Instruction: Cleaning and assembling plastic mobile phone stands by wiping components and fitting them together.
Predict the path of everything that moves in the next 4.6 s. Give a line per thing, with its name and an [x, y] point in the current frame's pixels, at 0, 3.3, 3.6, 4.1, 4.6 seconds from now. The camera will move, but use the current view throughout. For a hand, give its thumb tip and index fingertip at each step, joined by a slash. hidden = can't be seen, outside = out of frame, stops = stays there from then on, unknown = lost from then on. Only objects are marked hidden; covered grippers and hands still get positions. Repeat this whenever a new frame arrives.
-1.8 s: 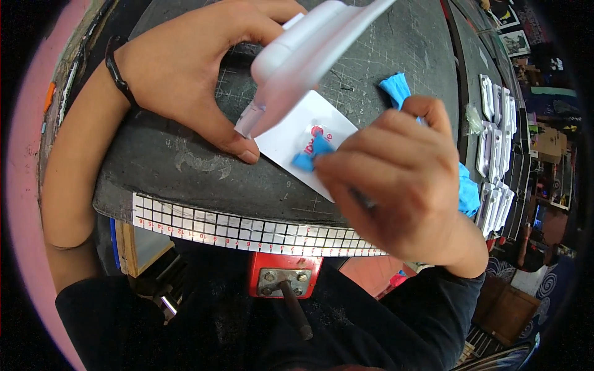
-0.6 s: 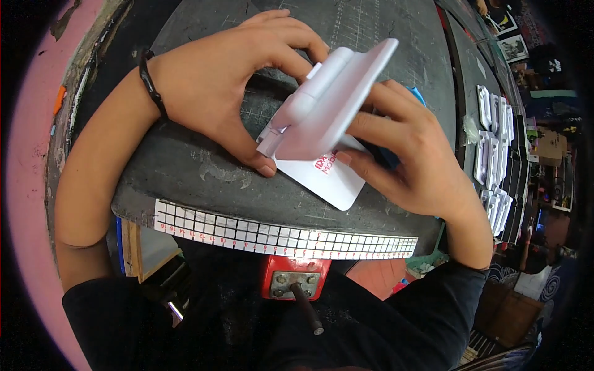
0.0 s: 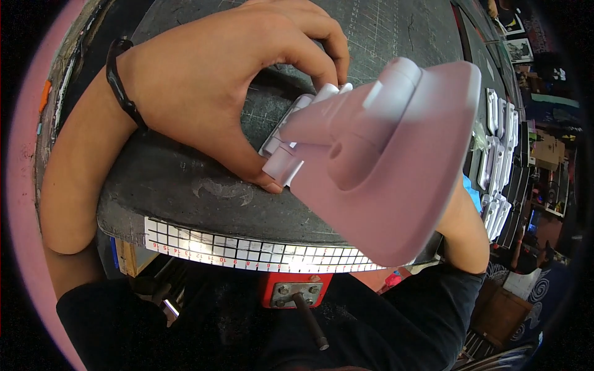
white plastic folding phone stand: [367, 153] hidden hidden hidden [350, 143]
right hand: [345, 167]/[347, 148] [363, 180]/[373, 162] [362, 184]/[374, 166] [367, 179]/[373, 162] [357, 184]/[364, 164]

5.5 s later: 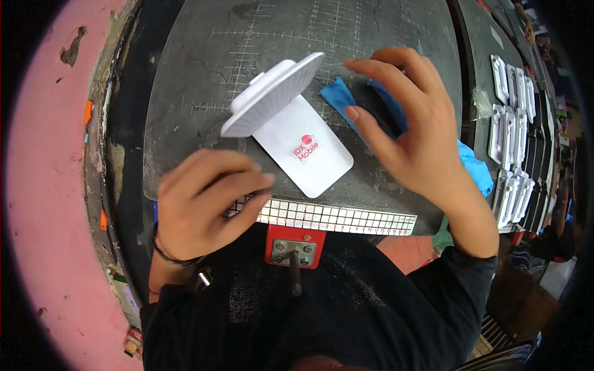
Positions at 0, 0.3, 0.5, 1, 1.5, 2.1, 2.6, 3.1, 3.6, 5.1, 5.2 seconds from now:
white plastic folding phone stand: [283, 121] [290, 119] [295, 118] [305, 116] [317, 122] [313, 115] [312, 111] [309, 114] [315, 115] [286, 113] [286, 111]
blue wiping cloth: [390, 109] [360, 113] [364, 112] [357, 115] [424, 154] [361, 118] [366, 118] [357, 121] [376, 137] [353, 127] [347, 120]
left hand: [256, 194]/[259, 177] [271, 182]/[293, 160] [268, 180]/[295, 153] [261, 183]/[289, 159] [268, 191]/[277, 176] [261, 194]/[282, 174] [260, 196]/[283, 173] [262, 191]/[284, 171] [266, 189]/[286, 171] [260, 186]/[281, 169] [259, 185]/[281, 167]
right hand: [356, 120]/[348, 84] [361, 123]/[352, 93] [358, 119]/[351, 99] [345, 179]/[325, 146] [341, 184]/[325, 148] [328, 174]/[318, 165] [337, 169]/[321, 159] [332, 166]/[322, 160] [344, 170]/[331, 158] [341, 182]/[322, 146] [338, 180]/[319, 147]

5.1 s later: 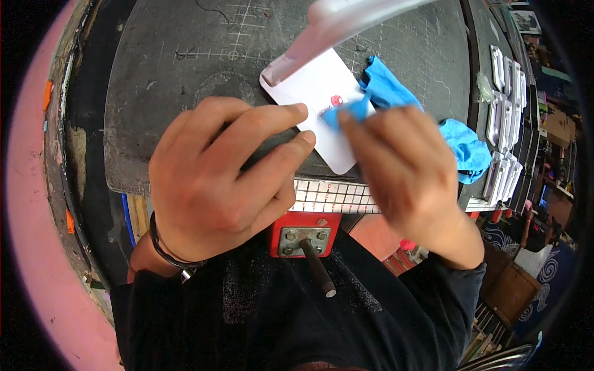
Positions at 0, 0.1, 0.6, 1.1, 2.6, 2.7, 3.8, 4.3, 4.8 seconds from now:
white plastic folding phone stand: [311, 65] [312, 63] [315, 59] [318, 60] [363, 96] [361, 98] [372, 75] [385, 88] [382, 82]
blue wiping cloth: [390, 91] [385, 82] [395, 84] [402, 98] [456, 140] stops
left hand: [263, 162]/[296, 138] [263, 161]/[297, 137] [269, 159]/[300, 138] [270, 156]/[296, 139] [279, 193]/[305, 156] [281, 194]/[308, 156] [282, 190]/[307, 152] [284, 191]/[311, 158] [289, 193]/[320, 152]
right hand: [363, 155]/[349, 110] [361, 153]/[346, 112] [353, 133]/[341, 109] [347, 139]/[339, 124] [352, 125]/[368, 93] [351, 122]/[368, 92] [350, 135]/[366, 84] [355, 150]/[350, 125] [355, 143]/[353, 125]

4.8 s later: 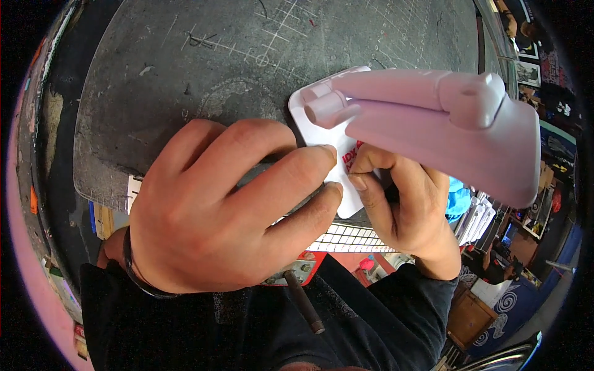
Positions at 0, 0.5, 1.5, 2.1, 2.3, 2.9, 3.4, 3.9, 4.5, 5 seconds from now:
white plastic folding phone stand: [404, 130] [405, 122] [403, 122] [405, 123] [404, 121] [401, 120] [380, 120] [371, 123] [384, 138] [398, 147]
blue wiping cloth: [457, 199] [457, 199] [457, 199] [457, 199] [457, 199] [457, 199] [457, 199] [449, 133] [473, 195] [476, 200]
left hand: [280, 224]/[324, 190] [283, 222]/[308, 190] [287, 214]/[319, 188] [284, 218]/[322, 187] [280, 219]/[322, 186] [279, 217]/[326, 188] [278, 220]/[317, 177] [276, 224]/[310, 182] [277, 223]/[308, 181] [283, 223]/[312, 174]
right hand: [355, 180]/[361, 165] [369, 168]/[370, 165] [369, 164]/[369, 156] [370, 163]/[369, 147] [364, 168]/[359, 133] [362, 164]/[361, 130] [398, 195]/[419, 162] [397, 176]/[399, 156] [362, 194]/[370, 165] [367, 193]/[372, 164]

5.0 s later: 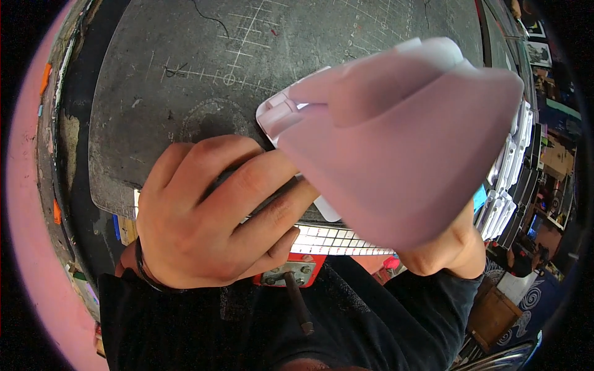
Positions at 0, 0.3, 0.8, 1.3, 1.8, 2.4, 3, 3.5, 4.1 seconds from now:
white plastic folding phone stand: [390, 144] [398, 153] [399, 154] [323, 102] [335, 97] [346, 95] [368, 103] [379, 108] [383, 111]
blue wiping cloth: [480, 198] [463, 180] [433, 153] [403, 130] [474, 198] stops
left hand: [278, 226]/[300, 178] [278, 227]/[302, 180] [274, 228]/[300, 179] [269, 219]/[295, 182] [278, 219]/[298, 186] [275, 220]/[302, 184] [276, 223]/[294, 185] [279, 222]/[304, 182] [286, 225]/[321, 173]
right hand: [362, 194]/[359, 164] [367, 199]/[362, 170] [356, 182]/[356, 157] [413, 158]/[404, 135] [364, 170]/[330, 142] [356, 172]/[329, 144] [347, 171]/[337, 149] [354, 162]/[344, 131] [345, 185]/[353, 156]

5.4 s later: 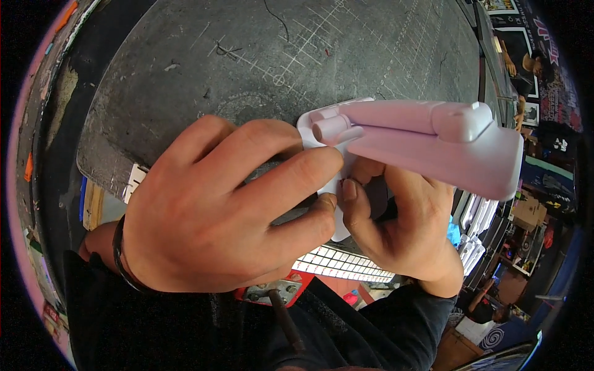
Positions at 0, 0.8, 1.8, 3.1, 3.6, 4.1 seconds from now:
white plastic folding phone stand: [399, 147] [402, 147] [400, 145] [400, 144] [392, 140] [390, 138]
left hand: [280, 234]/[316, 200] [285, 227]/[300, 204] [282, 228]/[297, 201] [282, 231]/[320, 201] [279, 236]/[329, 199] [294, 234]/[326, 190]
right hand: [359, 182]/[355, 155] [370, 179]/[368, 170] [371, 179]/[369, 165] [365, 187]/[360, 162] [361, 181]/[368, 175] [358, 181]/[367, 177]

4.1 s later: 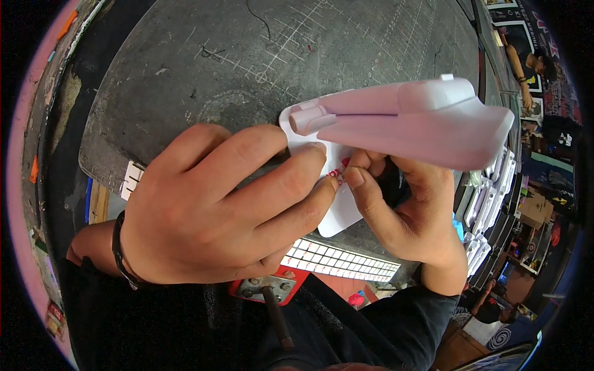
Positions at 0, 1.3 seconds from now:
white plastic folding phone stand: [381, 130] [350, 110]
left hand: [284, 230]/[316, 185] [295, 236]/[314, 179]

